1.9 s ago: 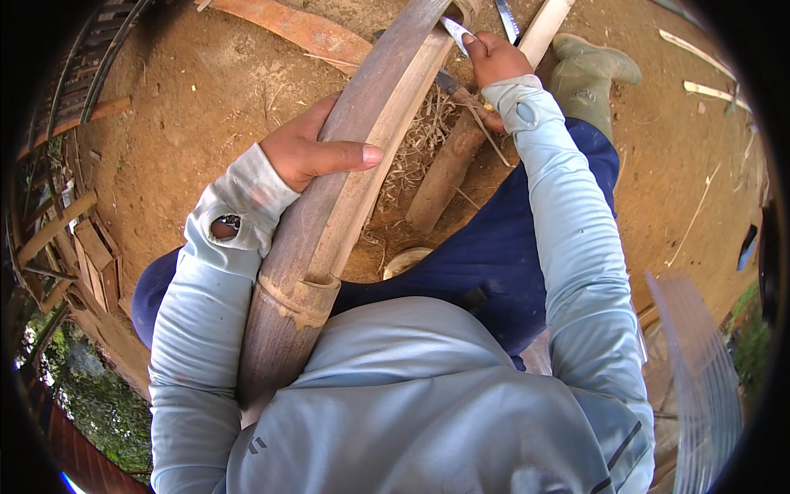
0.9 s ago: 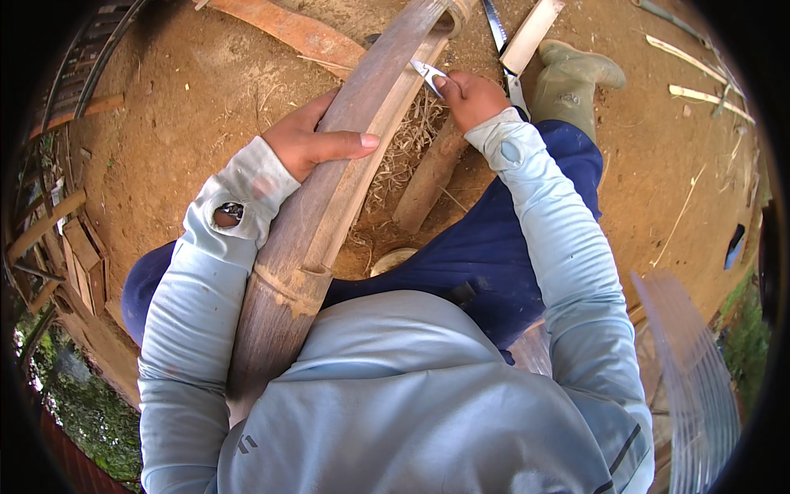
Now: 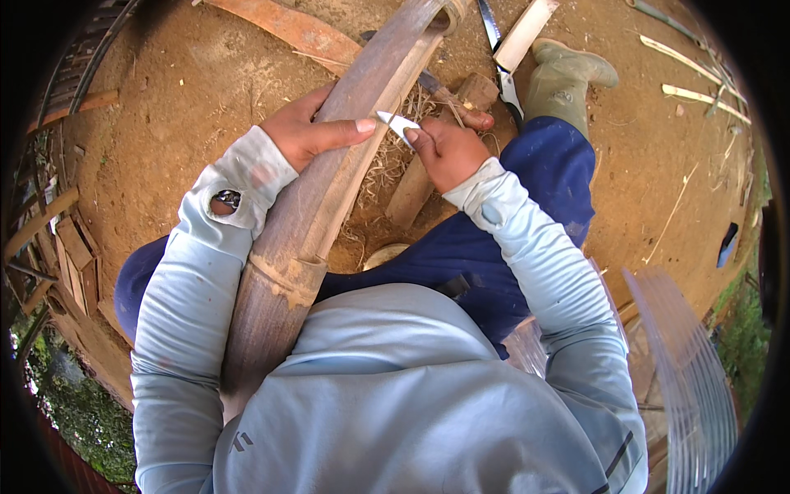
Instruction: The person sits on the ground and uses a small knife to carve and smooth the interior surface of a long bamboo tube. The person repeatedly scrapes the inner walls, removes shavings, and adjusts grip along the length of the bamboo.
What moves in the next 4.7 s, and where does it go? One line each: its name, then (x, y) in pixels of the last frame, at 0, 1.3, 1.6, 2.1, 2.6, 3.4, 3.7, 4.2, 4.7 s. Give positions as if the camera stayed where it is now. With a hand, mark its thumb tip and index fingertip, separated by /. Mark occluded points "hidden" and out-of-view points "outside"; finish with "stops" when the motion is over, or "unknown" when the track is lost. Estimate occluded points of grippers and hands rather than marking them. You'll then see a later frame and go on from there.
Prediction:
long carved bamboo tube: (321, 185) (312, 200) (309, 201) (313, 194) (317, 189) stops
long thin bamboo shaving: hidden (269, 213) (265, 193) (264, 202) (474, 138) hidden hidden hidden hidden
left hand: (377, 128)/(363, 97) (375, 126)/(370, 99) (375, 125)/(370, 98) (366, 121)/(369, 101) (361, 121)/(356, 95) (364, 130)/(363, 111) (362, 132)/(358, 114) (366, 131)/(362, 109) (371, 135)/(364, 112)
right hand: (410, 132)/(423, 144) (360, 261)/(373, 260) (380, 224)/(390, 229) (330, 229)/(344, 203) (508, 124)/(508, 125) (453, 44)/(462, 56) (446, 34)/(457, 46) (428, 56)/(440, 69) (416, 89)/(430, 100)

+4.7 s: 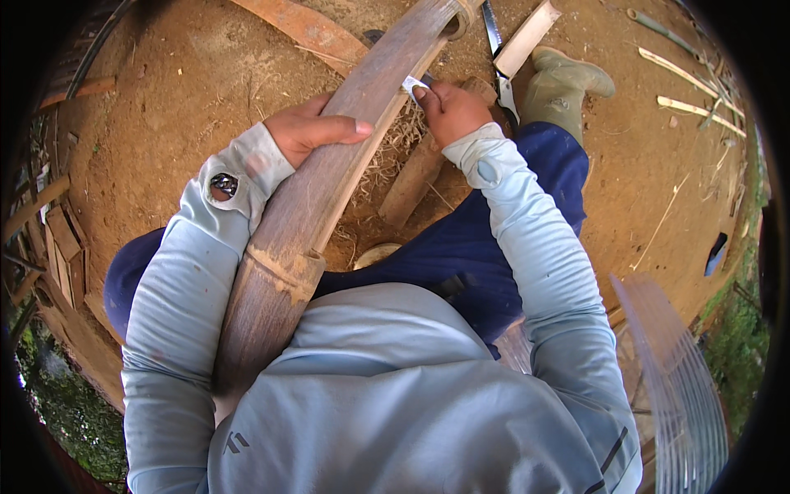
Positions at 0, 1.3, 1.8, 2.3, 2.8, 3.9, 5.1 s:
long carved bamboo tube: (321, 183) (318, 183) (319, 183) (319, 185) (320, 187) (317, 190) (310, 194)
right hand: (417, 89)/(429, 101) (404, 140)/(417, 150) (388, 135)/(402, 144) (339, 222)/(357, 224) (396, 121)/(407, 133) (354, 208)/(373, 213) (373, 200)/(388, 205)

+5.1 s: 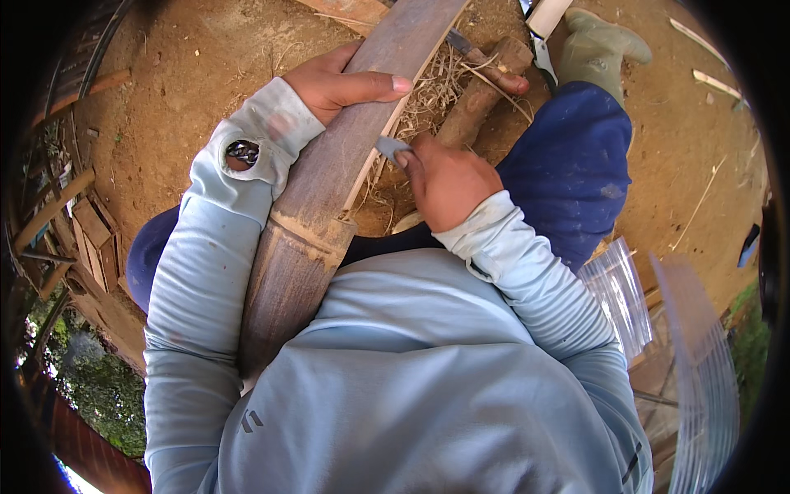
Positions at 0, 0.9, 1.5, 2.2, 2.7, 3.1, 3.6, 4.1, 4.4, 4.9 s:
long carved bamboo tube: (336, 154) (335, 149) (333, 145) (345, 134) (347, 132) (347, 134) (348, 134) (346, 131) (347, 130) (346, 136)
left hand: (410, 85)/(398, 62) (391, 71)/(402, 60) (359, 50)/(379, 73) (338, 155)/(353, 86) (357, 126)/(361, 92) (351, 130)/(354, 94) (348, 131)/(355, 94) (353, 129)/(359, 93) (356, 127)/(364, 94) (359, 128)/(367, 95)
right hand: (406, 159)/(422, 165) (383, 196)/(395, 169) (357, 217)/(358, 206) (462, 105)/(460, 115) (472, 35)/(472, 41) (480, 6)/(482, 23) (469, 10)/(474, 25) (448, 38)/(456, 51) (439, 64)/(448, 81) (423, 112)/(437, 124)

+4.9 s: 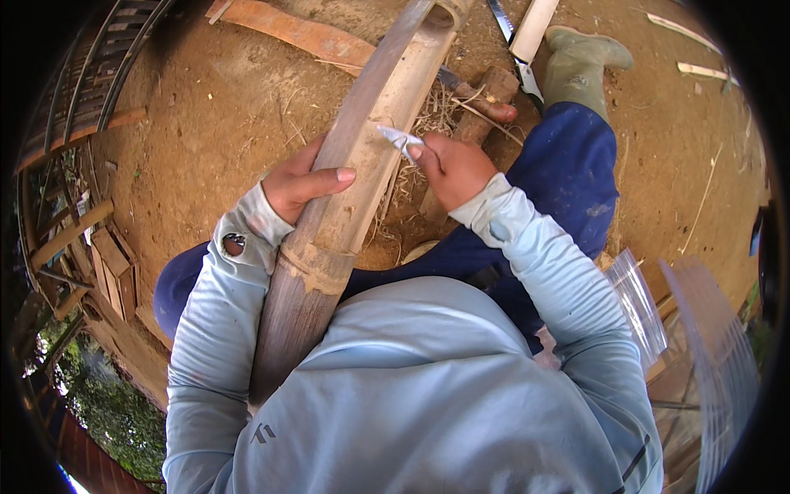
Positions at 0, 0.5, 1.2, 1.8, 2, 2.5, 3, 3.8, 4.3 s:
long carved bamboo tube: (346, 179) (341, 192) (338, 202) (342, 192) (342, 189) (346, 183) (347, 183) (344, 187) (343, 188)
left hand: (355, 171)/(363, 140) (354, 170)/(361, 142) (358, 170)/(363, 138) (350, 170)/(358, 140) (340, 166)/(359, 147) (349, 169)/(358, 144) (356, 171)/(359, 142) stops
right hand: (414, 151)/(429, 161) (407, 190)/(422, 197) (387, 246)/(403, 250) (451, 149)/(442, 160) (458, 112)/(454, 125) (466, 50)/(468, 57) (461, 38)/(469, 47) (427, 121)/(442, 132) (427, 138)/(441, 148)

